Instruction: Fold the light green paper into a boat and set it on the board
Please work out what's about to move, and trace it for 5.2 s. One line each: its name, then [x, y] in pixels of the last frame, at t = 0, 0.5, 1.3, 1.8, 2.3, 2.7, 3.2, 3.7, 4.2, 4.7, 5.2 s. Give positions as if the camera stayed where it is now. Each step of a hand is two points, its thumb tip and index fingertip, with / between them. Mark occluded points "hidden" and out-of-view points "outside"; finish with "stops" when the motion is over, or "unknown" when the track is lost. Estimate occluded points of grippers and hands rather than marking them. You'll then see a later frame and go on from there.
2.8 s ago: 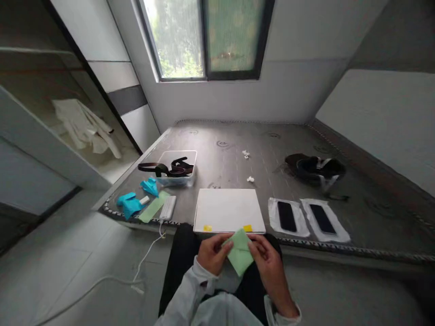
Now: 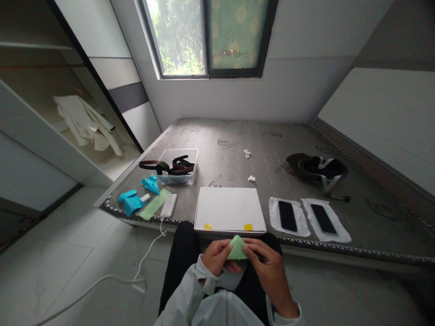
left hand: [237, 241]/[243, 247] [237, 240]/[241, 243] [236, 241]/[235, 254] [237, 242]/[242, 250] [233, 243]/[238, 238] [233, 243]/[236, 251] [237, 243]/[237, 244] [238, 242]/[238, 242] [239, 240]/[237, 241] [239, 241]/[239, 242] [224, 229]/[221, 233]
right hand: [244, 248]/[240, 249] [238, 254]/[236, 238] [239, 257]/[235, 242] [240, 250]/[235, 238] [245, 246]/[240, 237] [245, 246]/[242, 243] [243, 248]/[248, 249] [247, 246]/[257, 258] [248, 244]/[263, 263] [245, 246]/[243, 246] [259, 240]/[259, 240]

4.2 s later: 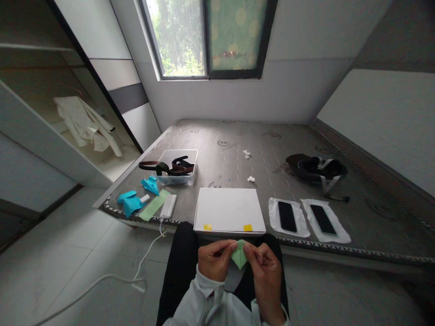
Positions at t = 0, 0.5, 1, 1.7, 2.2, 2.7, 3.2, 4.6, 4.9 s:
light green paper sheet: [239, 254] [239, 255] [237, 244] [237, 239] [239, 242] [243, 244] [240, 239] stops
left hand: [237, 242]/[235, 243] [237, 244]/[237, 244] [222, 231]/[219, 235] [218, 232]/[214, 235] [224, 236]/[222, 238] [228, 240]/[227, 243] [225, 235]/[221, 238] [230, 232]/[222, 227] [244, 241]/[240, 243]
right hand: [246, 247]/[260, 265] [243, 248]/[241, 248] [257, 242]/[257, 242] [252, 245]/[247, 237] [248, 248]/[242, 239] [243, 243]/[244, 236] [245, 247]/[240, 239] [251, 238]/[255, 231] [242, 245]/[245, 237]

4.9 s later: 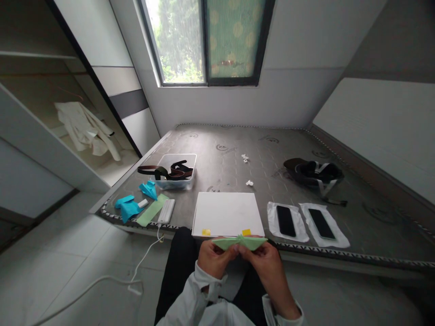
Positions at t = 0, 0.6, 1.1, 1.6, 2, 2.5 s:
light green paper sheet: [239, 243] [237, 241] [235, 241] [234, 236] [242, 212] [241, 206]
left hand: [241, 244]/[238, 247] [224, 233]/[223, 237] [217, 231]/[222, 234] [219, 238]/[219, 228] [217, 256]/[217, 252] [213, 261]/[215, 262]
right hand: [239, 248]/[242, 241] [250, 237]/[247, 244] [254, 237]/[249, 243] [249, 235]/[247, 234] [253, 210]/[253, 211] [256, 215]/[258, 216]

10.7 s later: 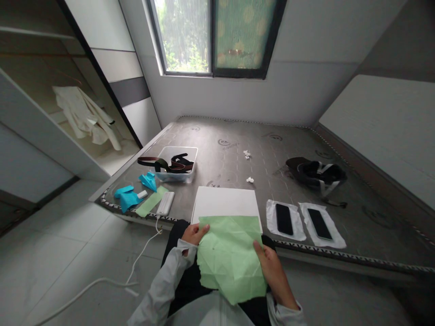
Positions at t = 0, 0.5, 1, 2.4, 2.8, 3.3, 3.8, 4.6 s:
light green paper sheet: [230, 256] [234, 248] [237, 251] [226, 230] [246, 239] [237, 249] [245, 241] [234, 233]
right hand: [253, 240]/[245, 249] [260, 238]/[251, 243] [262, 243]/[262, 238] [230, 270]/[230, 238] [247, 243]/[244, 235] [242, 248]/[242, 235] [241, 246]/[237, 239] [244, 245]/[272, 228]

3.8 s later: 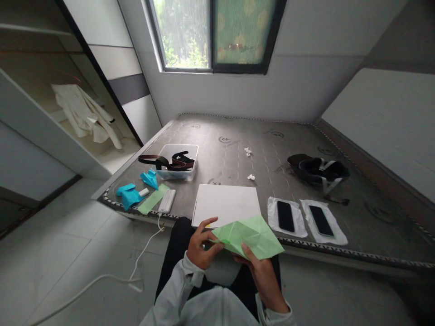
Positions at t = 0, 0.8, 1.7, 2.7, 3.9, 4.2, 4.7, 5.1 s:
light green paper sheet: [247, 238] [237, 230] [241, 243] [239, 242] [237, 245] [231, 236] [225, 233] [224, 232]
left hand: [222, 243]/[216, 246] [222, 232]/[222, 236] [212, 236]/[212, 218] [228, 241]/[222, 230] [226, 243]/[228, 235] [214, 238]/[219, 234] [211, 240]/[219, 236] [209, 240]/[219, 236]
right hand: [243, 243]/[240, 236] [247, 241]/[275, 225] [256, 236]/[250, 231] [236, 247]/[235, 239] [245, 247]/[244, 245] [250, 247]/[243, 241] [248, 248]/[248, 250] [241, 250]/[242, 242]

